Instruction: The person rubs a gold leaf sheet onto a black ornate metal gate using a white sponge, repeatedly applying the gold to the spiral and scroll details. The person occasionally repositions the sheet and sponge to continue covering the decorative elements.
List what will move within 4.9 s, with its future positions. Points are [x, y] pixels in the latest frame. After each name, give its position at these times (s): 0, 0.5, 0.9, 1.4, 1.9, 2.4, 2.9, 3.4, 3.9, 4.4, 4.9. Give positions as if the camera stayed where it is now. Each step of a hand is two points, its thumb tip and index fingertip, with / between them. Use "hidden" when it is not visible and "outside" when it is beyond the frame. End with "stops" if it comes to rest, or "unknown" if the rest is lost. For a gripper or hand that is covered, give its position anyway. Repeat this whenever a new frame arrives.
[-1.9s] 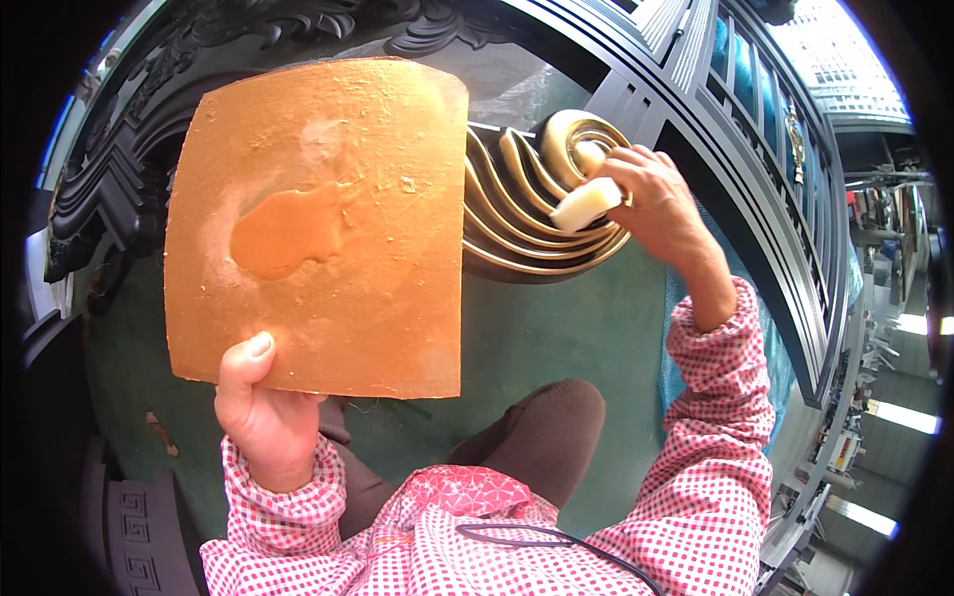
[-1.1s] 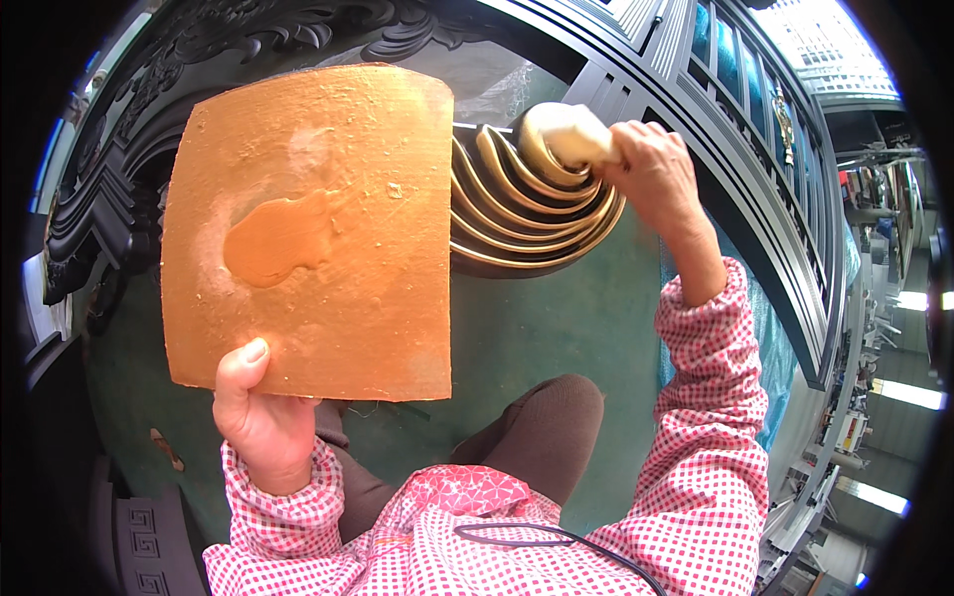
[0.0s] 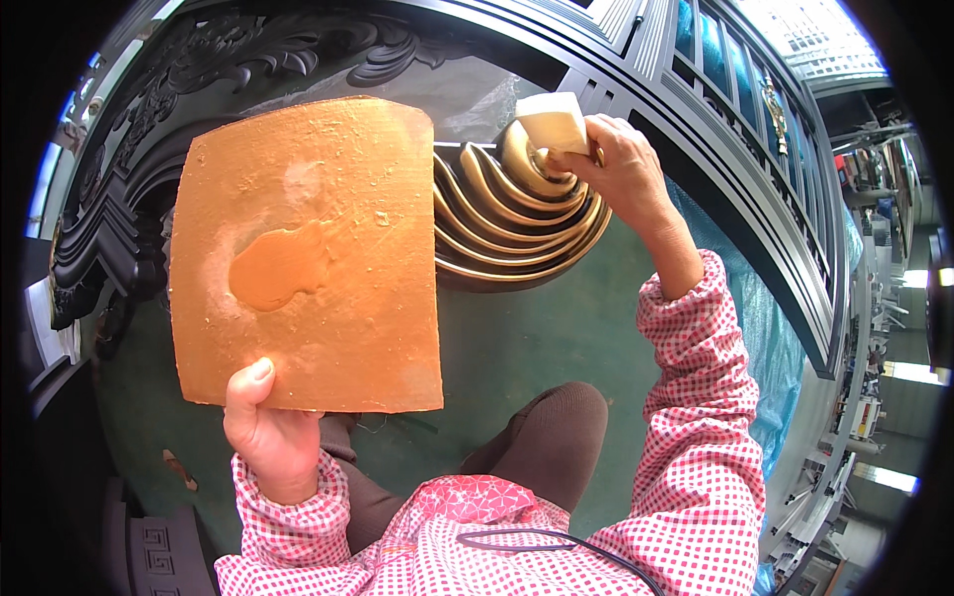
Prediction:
white sponge with a paint-stained end: [555, 125] [566, 97] [554, 94] [553, 98] [596, 99] [594, 134] [584, 178] [596, 152] [568, 220] [545, 253] [599, 238]
left hand: [250, 373]/[267, 311] [246, 367]/[260, 309] [245, 366]/[253, 305] [249, 380]/[261, 305] [250, 377]/[262, 307] [253, 374]/[269, 304] [258, 360]/[260, 298] [261, 364]/[273, 301] [250, 367]/[257, 302] [243, 375]/[249, 308] [237, 375]/[243, 308]
right hand: [562, 150]/[583, 137] [565, 143]/[579, 134] [557, 131]/[579, 116] [566, 128]/[585, 112] [587, 132]/[601, 119] [597, 155]/[603, 136] [610, 210]/[621, 201] [611, 183]/[624, 174] [583, 253]/[596, 235] [586, 263]/[587, 237] [600, 257]/[602, 236]

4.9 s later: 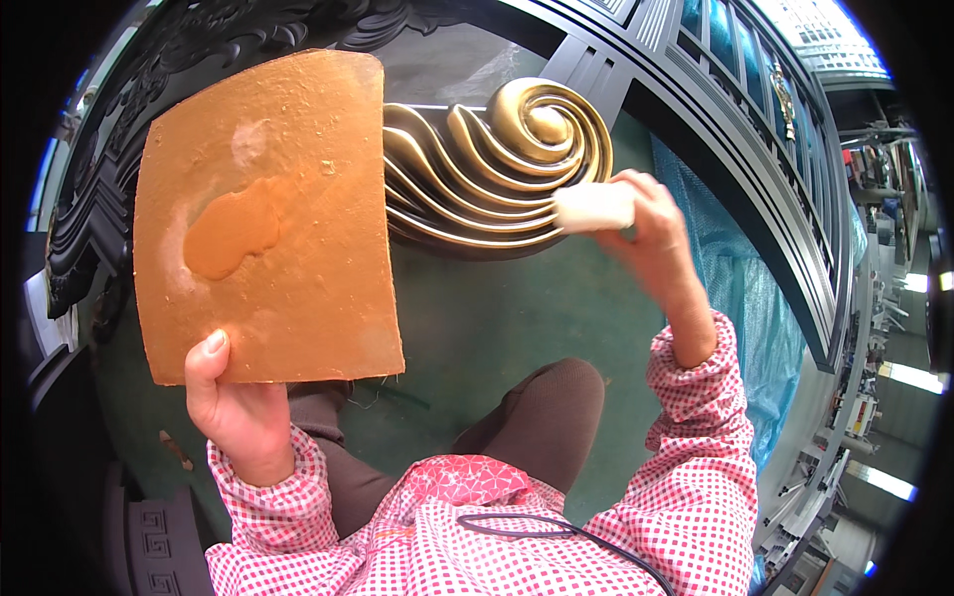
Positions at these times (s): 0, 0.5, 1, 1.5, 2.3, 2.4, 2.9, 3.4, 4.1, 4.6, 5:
square board coated with orange-gold paint: [265, 222] [257, 226] [260, 227] [261, 228] [263, 231] [263, 231] [256, 226] [252, 233] [278, 199] [496, 51] [920, 320]
white sponge with a paint-stained end: [593, 207] [541, 145] [470, 56] [473, 95] [490, 75] [470, 74] [466, 65] [460, 121] [688, 217] [608, 386] [630, 577]
right hand: [594, 227]/[597, 204] [542, 166]/[556, 134] [472, 99]/[503, 91] [498, 128]/[515, 113] [494, 116]/[522, 104] [484, 119]/[510, 108] [482, 105]/[510, 94] [491, 150]/[516, 136] [644, 230]/[636, 213] [591, 395]/[586, 379] [622, 582]/[625, 565]

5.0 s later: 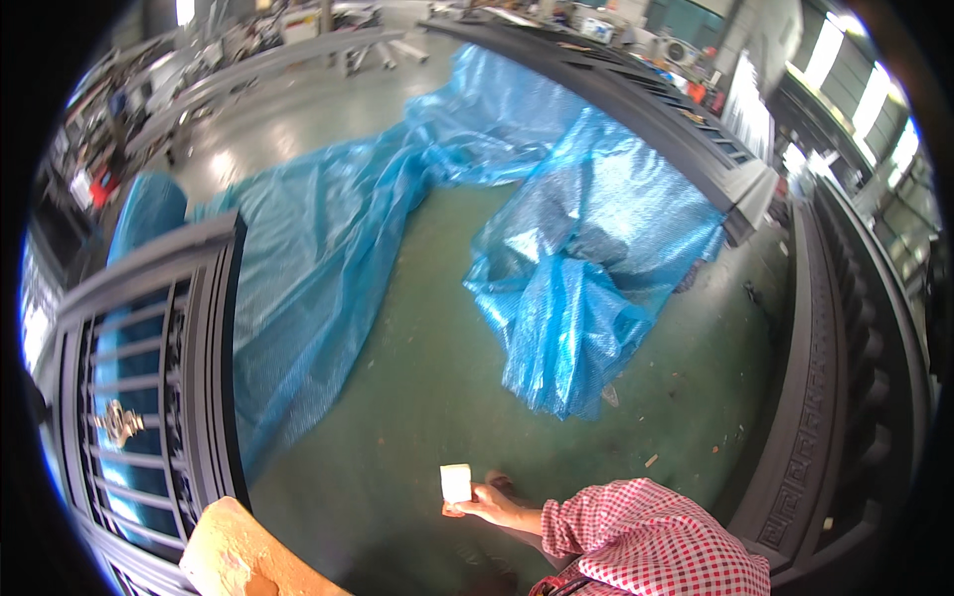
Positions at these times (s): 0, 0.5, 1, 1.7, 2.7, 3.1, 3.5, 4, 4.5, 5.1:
square board coated with orange-gold paint: [253, 569] [343, 327] [475, 159] [708, 181] [795, 204] [801, 199] [798, 187] [794, 177] [784, 169] [771, 155]
white sponge with a paint-stained end: [456, 486] [574, 374] [633, 303] [755, 389] [819, 310] [819, 260] [817, 243] [809, 215] [804, 208] [780, 172]
left hand: outside [328, 409]/[349, 391] [449, 174]/[446, 172] [703, 174]/[694, 175] [791, 203]/[790, 206] [799, 198]/[798, 200] [797, 187]/[795, 188] [794, 179]/[793, 180] [786, 171]/[784, 171] [774, 158]/[771, 158]
right hand: [457, 506]/[450, 500] [567, 392]/[557, 386] [618, 308]/[612, 305] [747, 384]/[741, 386] [813, 305]/[811, 306] [815, 259]/[813, 259] [812, 241]/[811, 242] [806, 215]/[805, 215] [801, 208]/[800, 209] [780, 173]/[778, 173]

